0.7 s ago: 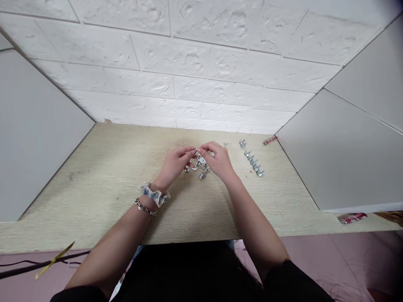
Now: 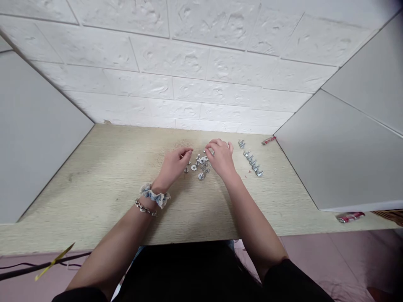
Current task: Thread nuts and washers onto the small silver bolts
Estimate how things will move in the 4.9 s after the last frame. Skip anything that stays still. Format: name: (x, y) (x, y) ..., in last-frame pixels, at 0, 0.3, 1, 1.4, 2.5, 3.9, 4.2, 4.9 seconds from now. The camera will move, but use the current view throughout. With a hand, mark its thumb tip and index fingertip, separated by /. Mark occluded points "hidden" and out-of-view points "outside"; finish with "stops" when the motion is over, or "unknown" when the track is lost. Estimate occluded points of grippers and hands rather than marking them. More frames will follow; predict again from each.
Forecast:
left hand: (191, 152)/(193, 151) (193, 154)/(195, 156) (203, 177)/(204, 178) (203, 171)/(204, 173) (200, 154)/(200, 151) (197, 150)/(197, 154) (200, 153)/(200, 154) (195, 149)/(195, 152)
right hand: (206, 149)/(204, 150) (205, 152)/(203, 154) (203, 153)/(199, 154) (210, 148)/(203, 143) (200, 145)/(200, 161) (204, 155)/(197, 148) (201, 145)/(202, 159) (197, 150)/(194, 149)

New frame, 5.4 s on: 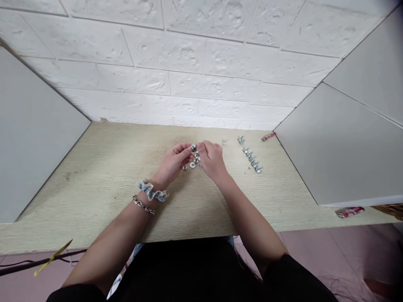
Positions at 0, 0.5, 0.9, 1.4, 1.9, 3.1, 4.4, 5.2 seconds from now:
right hand: (198, 144)/(198, 153) (197, 149)/(200, 152) (203, 147)/(202, 147) (198, 144)/(200, 154) (201, 153)/(194, 145) (194, 147)/(197, 151) (195, 145)/(201, 156) (198, 146)/(199, 147)

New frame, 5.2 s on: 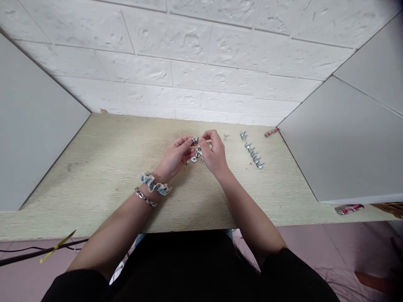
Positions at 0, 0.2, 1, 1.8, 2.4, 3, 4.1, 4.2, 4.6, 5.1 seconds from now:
right hand: (200, 139)/(201, 141) (198, 136)/(199, 150) (195, 141)/(196, 143) (198, 136)/(205, 154) (198, 139)/(202, 150) (206, 144)/(196, 139) (197, 141)/(200, 146) (197, 143)/(197, 144) (203, 145)/(193, 143) (202, 135)/(198, 148)

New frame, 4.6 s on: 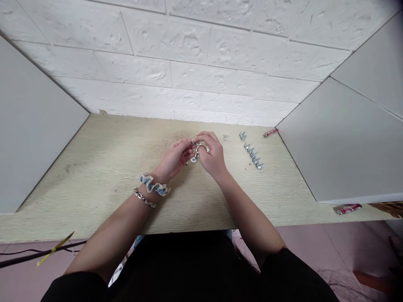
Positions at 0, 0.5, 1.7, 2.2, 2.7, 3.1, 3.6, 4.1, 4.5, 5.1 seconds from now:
silver flat washer: hidden (195, 140) (194, 142) (194, 142) (196, 141) (200, 143) (192, 142) (189, 145) (190, 151) (195, 143)
left hand: (193, 141)/(194, 144) (194, 140)/(194, 141) (194, 140)/(195, 143) (193, 141)/(197, 142) (195, 142)/(197, 140) (200, 144)/(201, 142) (194, 141)/(193, 145) (190, 142)/(190, 145) (193, 144)/(191, 150) (195, 140)/(195, 143)
right hand: (202, 146)/(193, 144) (201, 136)/(198, 148) (195, 140)/(196, 139) (202, 139)/(196, 142) (200, 135)/(198, 151) (205, 133)/(201, 150) (196, 142)/(196, 145) (193, 145)/(185, 144) (194, 146)/(185, 149) (203, 134)/(201, 151)

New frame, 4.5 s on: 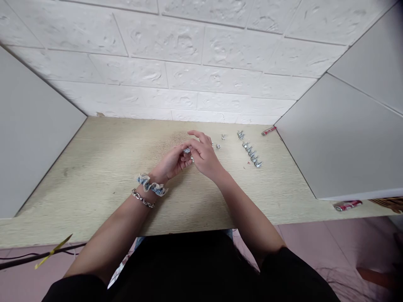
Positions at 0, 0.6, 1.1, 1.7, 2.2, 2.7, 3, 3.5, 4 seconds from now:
small silver bolt: (187, 150) (192, 143) (197, 146) (189, 143) (187, 146) (190, 141) (193, 145) (192, 143) (189, 142)
silver flat washer: (187, 151) (192, 143) (191, 143) (189, 143) (189, 142) (190, 141) (194, 145) (192, 143) (190, 142)
silver hex nut: (188, 151) (193, 143) (198, 146) (191, 143) (191, 142) (191, 141) (195, 145) (192, 143) (191, 142)
left hand: (190, 144)/(188, 150) (192, 141)/(192, 144) (199, 146)/(197, 145) (191, 141)/(190, 147) (187, 142)/(188, 147) (189, 140)/(188, 143) (193, 141)/(193, 141) (193, 142)/(194, 141) (189, 139)/(190, 144)
right hand: (191, 146)/(183, 150) (200, 134)/(198, 151) (199, 135)/(200, 154) (192, 143)/(190, 143) (192, 147)/(183, 146) (196, 142)/(196, 150) (194, 136)/(199, 156) (194, 138)/(197, 150) (192, 145)/(189, 141)

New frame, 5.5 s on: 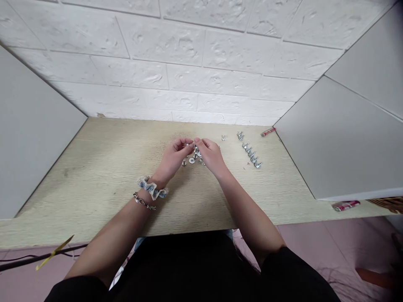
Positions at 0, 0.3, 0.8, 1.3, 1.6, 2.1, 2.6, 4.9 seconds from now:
small silver bolt: (195, 144) (193, 144) (194, 143) (197, 143) (201, 143) (235, 130) (241, 127) hidden
silver flat washer: hidden hidden hidden hidden (205, 144) (238, 130) (244, 126) hidden
silver hex nut: hidden hidden hidden hidden (203, 143) (237, 130) (243, 126) hidden
left hand: (197, 144)/(195, 145) (195, 142)/(194, 146) (194, 144)/(193, 147) (215, 177)/(207, 185) (215, 177)/(208, 184) (234, 208)/(238, 198) (240, 220)/(241, 209) unknown
right hand: (194, 138)/(199, 151) (194, 139)/(196, 147) (196, 140)/(198, 142) (200, 142)/(201, 140) (203, 142)/(201, 140) (232, 126)/(230, 129) (238, 121)/(237, 127) unknown

